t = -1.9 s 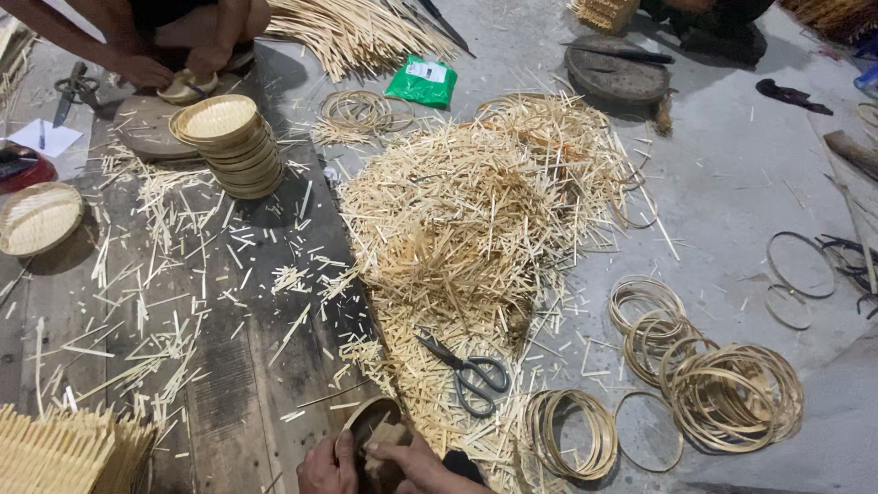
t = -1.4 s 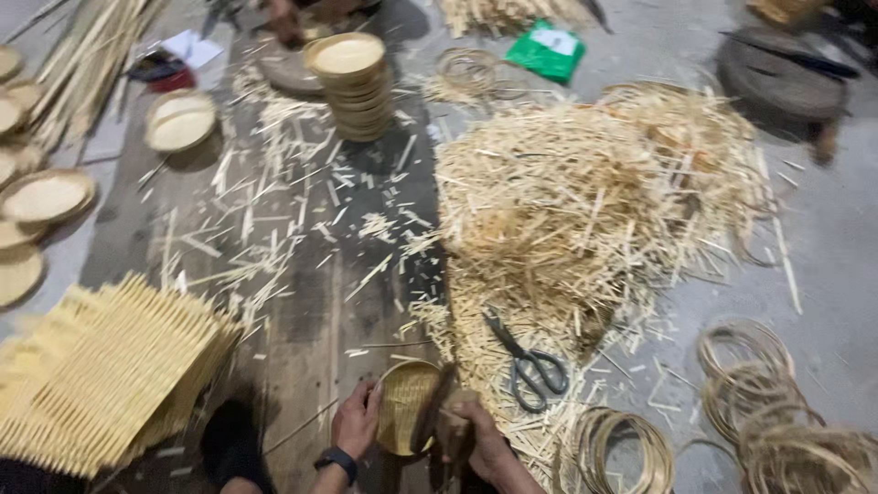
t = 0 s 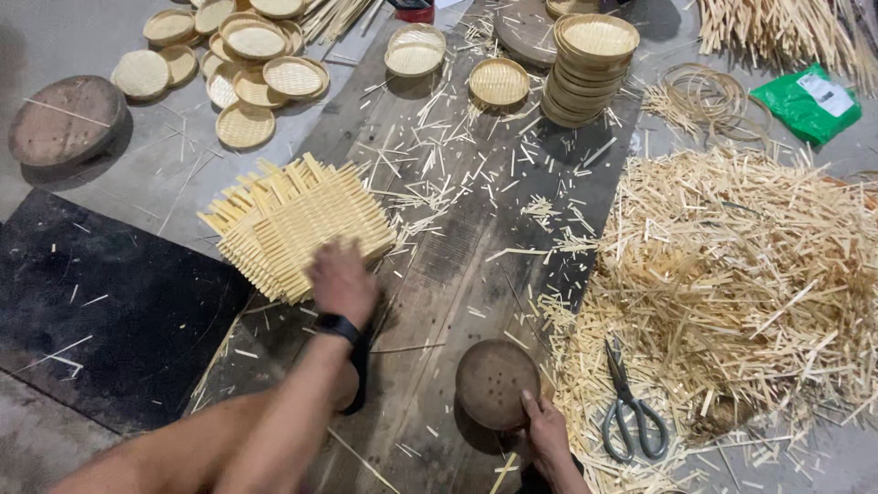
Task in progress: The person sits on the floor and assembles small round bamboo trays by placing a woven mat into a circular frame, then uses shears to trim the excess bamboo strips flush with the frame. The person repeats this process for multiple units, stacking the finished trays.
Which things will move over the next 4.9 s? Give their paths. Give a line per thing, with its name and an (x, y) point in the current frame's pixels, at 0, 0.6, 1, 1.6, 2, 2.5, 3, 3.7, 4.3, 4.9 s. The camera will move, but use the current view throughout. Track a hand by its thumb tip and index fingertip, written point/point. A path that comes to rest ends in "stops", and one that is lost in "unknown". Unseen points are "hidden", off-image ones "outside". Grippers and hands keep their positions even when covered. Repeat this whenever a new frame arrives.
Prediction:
woven bamboo mat: (316, 226) (282, 181) (293, 168) (505, 379) (503, 376) (498, 377) (498, 387) (511, 379) stops
thin bamboo hoop: hidden hidden hidden hidden hidden hidden outside outside outside (565, 489)
left hand: (376, 274)/(366, 254) (272, 204)/(273, 201) (282, 198)/(284, 196) (488, 439)/(497, 427) (464, 367)/(456, 360) (452, 370)/(441, 365) (438, 363)/(415, 343) (420, 343)/(402, 327) (626, 380)/(624, 390) (572, 363)/(583, 412)
right hand: (527, 394)/(518, 394) (547, 395)/(537, 403) (553, 401)/(538, 407) (530, 401)/(531, 400) (529, 396)/(534, 392) (521, 401)/(543, 400) outside outside (688, 471)/(695, 464) (581, 405)/(599, 392)

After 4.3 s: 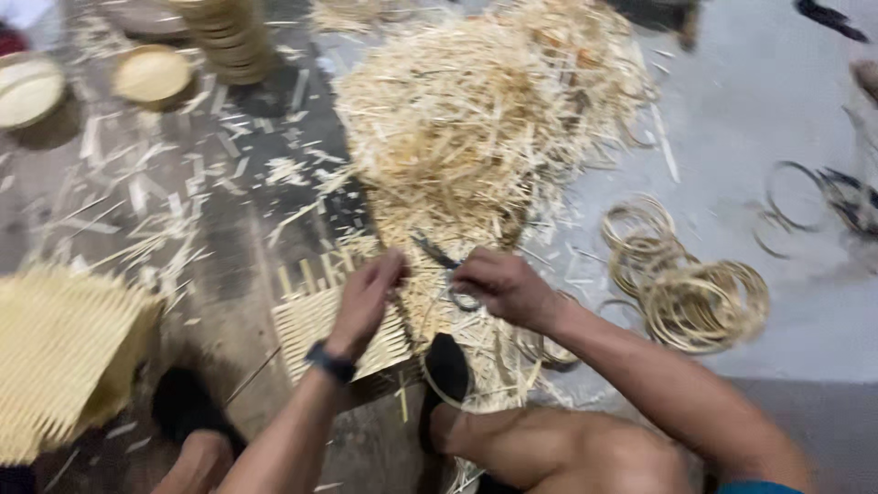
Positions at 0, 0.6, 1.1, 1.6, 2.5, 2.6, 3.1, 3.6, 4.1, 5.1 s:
thin bamboo hoop: (460, 350) (398, 374) (361, 342) (333, 312) (351, 320) (349, 317) (353, 320) stops
left hand: (390, 258)/(406, 264) (339, 281)/(376, 308) (303, 285)/(304, 306) (269, 287)/(281, 301) (311, 332)/(302, 332) (311, 331)/(302, 331) (315, 332)/(306, 333) (314, 334)/(306, 336) (314, 320)/(304, 317) (338, 286)/(329, 286)
right hand: (464, 286)/(464, 278) (365, 307)/(373, 285) (393, 265)/(398, 293) (386, 279)/(387, 281) (385, 299)/(391, 292) (385, 298)/(390, 291) (387, 299)/(393, 294) (392, 303)/(398, 298) (375, 314)/(387, 330) (348, 287)/(353, 283)

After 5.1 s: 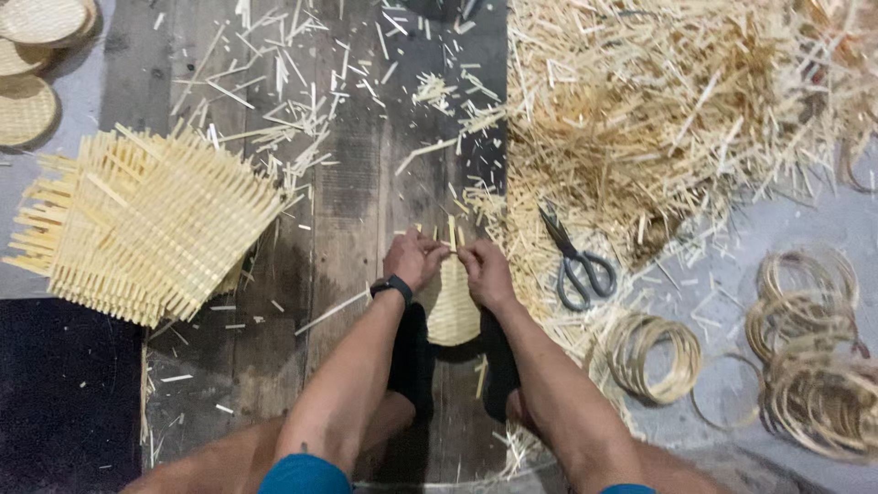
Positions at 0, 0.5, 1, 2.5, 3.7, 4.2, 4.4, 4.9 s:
round wooden mold with handle: hidden hidden hidden (432, 269) (466, 303) stops
woven bamboo mat: (450, 296) (438, 291) (435, 305) (441, 275) (472, 297) (479, 296) stops
thin bamboo hoop: (450, 295) (438, 294) (436, 306) hidden hidden hidden hidden hidden
dark metal shears: (572, 257) (572, 257) (572, 257) (572, 257) (572, 257) (564, 265) (561, 275) (534, 304)
left hand: (446, 248)/(435, 243) (437, 247)/(427, 245) (399, 281)/(394, 281) (443, 329)/(452, 311) (422, 300)/(419, 293) (492, 331)/(450, 283) (486, 328)/(447, 277) (483, 335)/(459, 277)
right hand: (459, 255)/(465, 253) (452, 238)/(454, 241) (406, 262)/(433, 267) (601, 305)/(615, 303) (453, 330)/(450, 280) (570, 302)/(588, 284) (566, 315)/(571, 301) (530, 319)/(550, 311)

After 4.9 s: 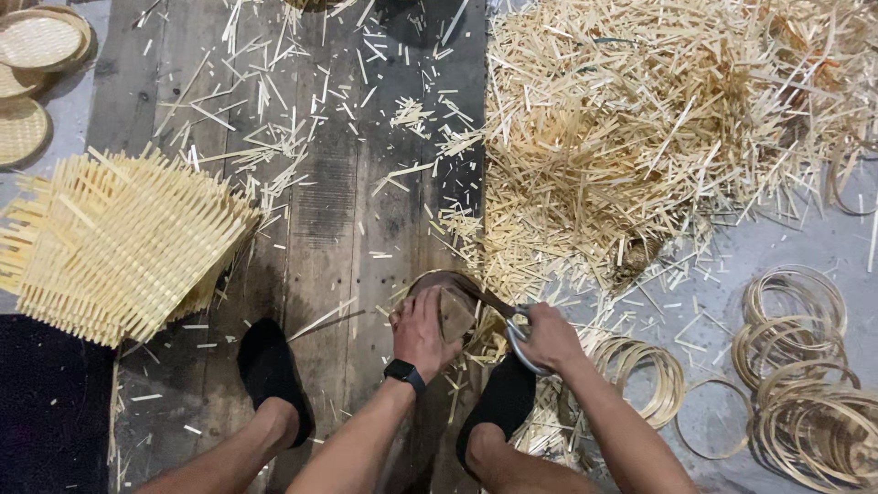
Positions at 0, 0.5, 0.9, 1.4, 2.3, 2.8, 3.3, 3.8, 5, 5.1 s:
dark metal shears: (512, 317) (509, 303) (523, 323) (523, 319) (516, 306) (525, 300) (515, 302) (511, 302) (500, 301) (498, 299)
left hand: (457, 346)/(434, 288) (454, 348)/(441, 286) (454, 347)/(448, 286) (454, 344)/(445, 285) (453, 335)/(433, 287) (434, 332)/(440, 289) (452, 348)/(422, 287) (444, 349)/(434, 290) (432, 345)/(447, 298) (429, 341)/(450, 297)
right hand: (508, 332)/(532, 325) (518, 322)/(538, 309) (524, 334)/(542, 321) (518, 331)/(542, 328) (521, 318)/(541, 310) (522, 316)/(548, 313) (513, 316)/(542, 309) (515, 320)/(539, 309) (509, 318)/(532, 306) (508, 318)/(530, 305)

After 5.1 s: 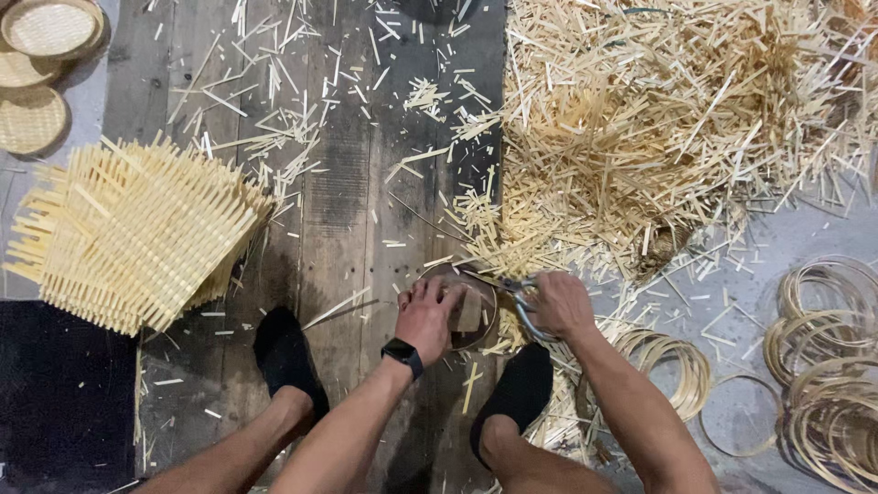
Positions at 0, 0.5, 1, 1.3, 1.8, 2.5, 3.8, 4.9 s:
dark metal shears: (510, 285) (516, 286) (597, 347) (574, 295) (643, 201) (567, 275) stops
clump of bamboo offcuts: hidden (535, 273) (535, 273) (538, 258) (638, 101) (631, 110) stops
left hand: (440, 327)/(462, 283) (467, 347)/(473, 290) (476, 337)/(466, 284) (478, 332)/(459, 279) (475, 329)/(462, 277) (438, 260)/(430, 258) (424, 296)/(413, 298) (432, 323)/(426, 304)
right hand: (521, 304)/(544, 292) (525, 303)/(550, 292) (585, 347)/(595, 345) (586, 302)/(602, 301) (644, 195)/(667, 213) (550, 301)/(569, 290) (497, 310)/(498, 314) (480, 315)/(486, 298)

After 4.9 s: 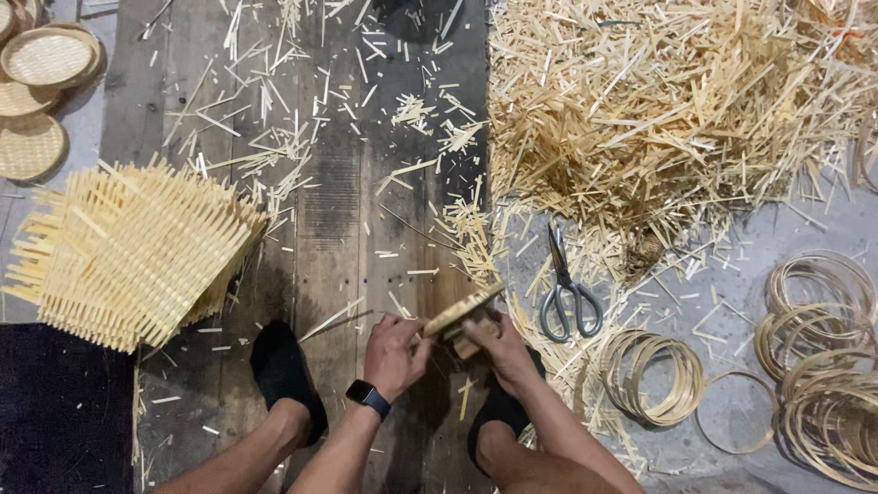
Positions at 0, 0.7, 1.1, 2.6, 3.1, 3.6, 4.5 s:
round wooden mold with handle: (465, 322) (464, 326) (481, 320) (421, 310) hidden hidden hidden
woven bamboo mat: (462, 309) (461, 295) (406, 311) (304, 3) stops
thin bamboo hoop: (462, 310) (461, 295) (406, 311) (304, 3) stops
woven bamboo mat: (165, 251) (165, 251) (165, 251) (108, 253) (413, 307) (408, 307) (423, 300)
left hand: (428, 338)/(422, 320) (449, 298)/(450, 296) (366, 292)/(368, 298) (181, 276)/(167, 271) (422, 368)/(424, 349) (375, 311)/(366, 313) (351, 295)/(323, 285)
right hand: (476, 327)/(481, 311) (460, 336)/(479, 314) (501, 334)/(501, 310) (467, 315)/(464, 329) (453, 309)/(460, 301) (442, 307)/(451, 300) (628, 396)/(640, 392)

